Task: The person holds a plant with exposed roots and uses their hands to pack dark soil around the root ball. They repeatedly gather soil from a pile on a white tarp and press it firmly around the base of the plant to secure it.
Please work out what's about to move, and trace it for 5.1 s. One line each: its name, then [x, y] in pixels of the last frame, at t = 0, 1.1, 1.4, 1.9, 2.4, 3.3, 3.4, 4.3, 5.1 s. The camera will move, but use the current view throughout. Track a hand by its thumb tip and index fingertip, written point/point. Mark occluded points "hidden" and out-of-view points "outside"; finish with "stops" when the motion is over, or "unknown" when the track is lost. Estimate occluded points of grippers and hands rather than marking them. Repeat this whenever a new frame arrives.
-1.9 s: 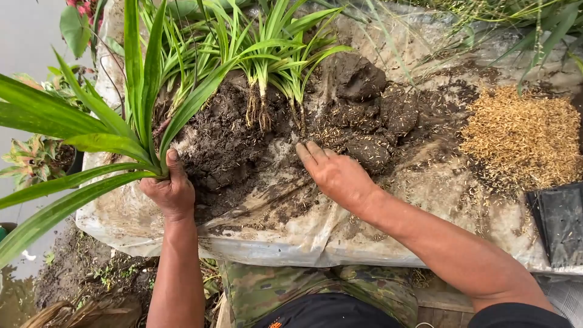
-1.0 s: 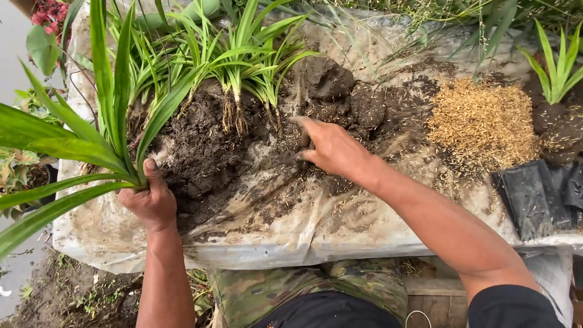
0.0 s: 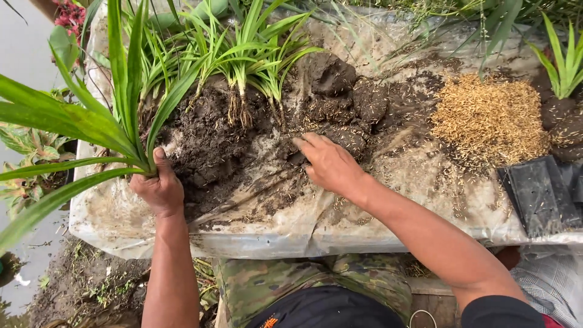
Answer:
small lump of dark mud: [293, 152] [294, 146] [293, 147] [293, 149] [293, 144] [304, 137] [300, 126] hidden [285, 140]
left hand: [158, 151]/[168, 163] [158, 150]/[170, 163] [158, 149]/[170, 164] [156, 152]/[169, 163] [160, 149]/[170, 163] [160, 153]/[159, 149] [159, 153]/[160, 150] [151, 142]/[164, 150] [159, 145]/[167, 152]
right hand: [311, 168]/[296, 142] [301, 154]/[287, 142] [297, 155]/[295, 144] [301, 163]/[293, 144] [304, 157]/[303, 147] [304, 145]/[297, 125] [300, 145]/[299, 125] [280, 150]/[277, 150] [290, 158]/[289, 150]

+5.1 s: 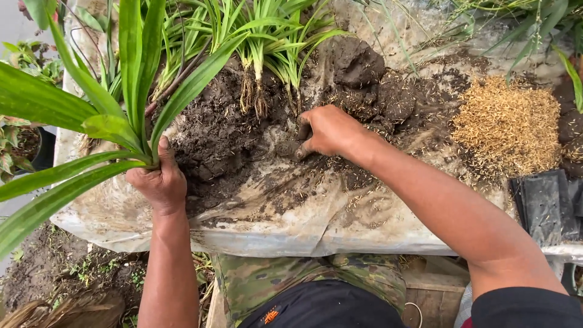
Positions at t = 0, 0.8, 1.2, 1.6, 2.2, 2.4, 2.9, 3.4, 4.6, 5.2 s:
large long-leaved green plant: [125, 135] [119, 125] [119, 128] [122, 130] [121, 132] [119, 134] [116, 135] [120, 131] [118, 127] [112, 129]
small lump of dark mud: [301, 135] [290, 149] [312, 139] [318, 139] [309, 144] [307, 145] [293, 150] [298, 143] [287, 133] [314, 141]
left hand: [160, 133]/[168, 140] [157, 137]/[160, 144] [157, 139]/[150, 129] [162, 141]/[159, 137] [158, 137]/[168, 150] [154, 137]/[166, 151] [152, 138]/[165, 152] [151, 137]/[165, 149] [157, 138]/[164, 148] [150, 139]/[162, 158]
right hand: [305, 156]/[304, 146] [300, 160]/[296, 135] [325, 140]/[309, 118] [324, 145]/[313, 130] [302, 166]/[283, 140] [320, 156]/[300, 131] [314, 155]/[290, 139] [310, 154]/[296, 126] [292, 154]/[282, 109] [318, 136]/[295, 121]

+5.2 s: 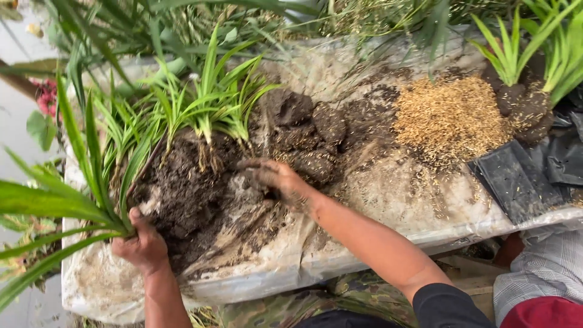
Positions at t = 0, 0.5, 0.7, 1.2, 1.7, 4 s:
large long-leaved green plant: [100, 211] [89, 213] [87, 211] [86, 211] [92, 213] hidden
small lump of dark mud: [257, 177] [259, 190] [262, 187] [262, 182] [267, 179] hidden
left hand: [133, 211]/[147, 226] [128, 213]/[144, 226] [129, 213]/[142, 224] [131, 213]/[146, 226] [132, 214]/[137, 213] unknown
right hand: [255, 172]/[239, 165] [252, 209]/[239, 192] [252, 194]/[249, 195] [257, 177]/[251, 182] [263, 183]/[269, 164] [261, 188]/[252, 175]

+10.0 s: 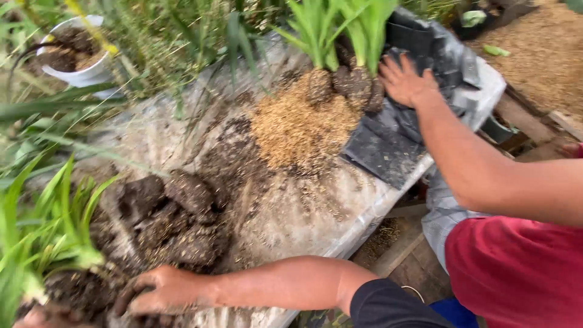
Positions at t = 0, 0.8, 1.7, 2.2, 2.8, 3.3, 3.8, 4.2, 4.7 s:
small lump of dark mud: [137, 295] [118, 316] [140, 310] [152, 307] [150, 310] [151, 314] [130, 312] [149, 307] [118, 298]
left hand: [30, 319]/[33, 321] [33, 321]/[50, 321] [34, 320]/[59, 326] [30, 322]/[43, 326] [30, 323]/[52, 327] [28, 324]/outside [41, 320]/[49, 316] [43, 319]/[50, 315] [48, 316]/[62, 317]
right hand: [129, 306]/[123, 300] [105, 310]/[102, 304] [118, 315]/[119, 320] [130, 283]/[121, 313] [122, 321]/[140, 295] [134, 308]/[146, 313] [105, 326]/[106, 309] [119, 293]/[138, 312] outside/[98, 299]

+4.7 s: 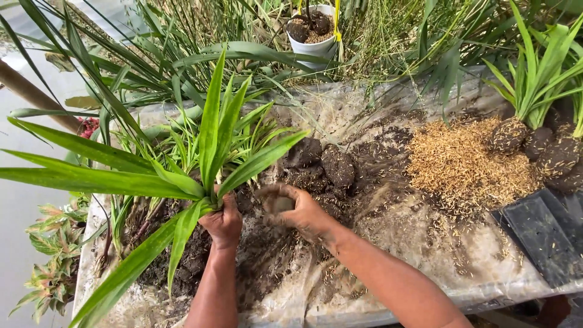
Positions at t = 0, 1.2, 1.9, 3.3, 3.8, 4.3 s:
large long-leaved green plant: [193, 182] [193, 184] [186, 181] [175, 173] [178, 173] [180, 171]
small lump of dark mud: [279, 204] [271, 221] [287, 221] [283, 216] [285, 218] [286, 222]
right hand: [265, 221]/[264, 197] [272, 220]/[271, 206] [274, 225]/[277, 220] [277, 212]/[271, 202] [263, 220]/[269, 207] [273, 203]/[282, 225]

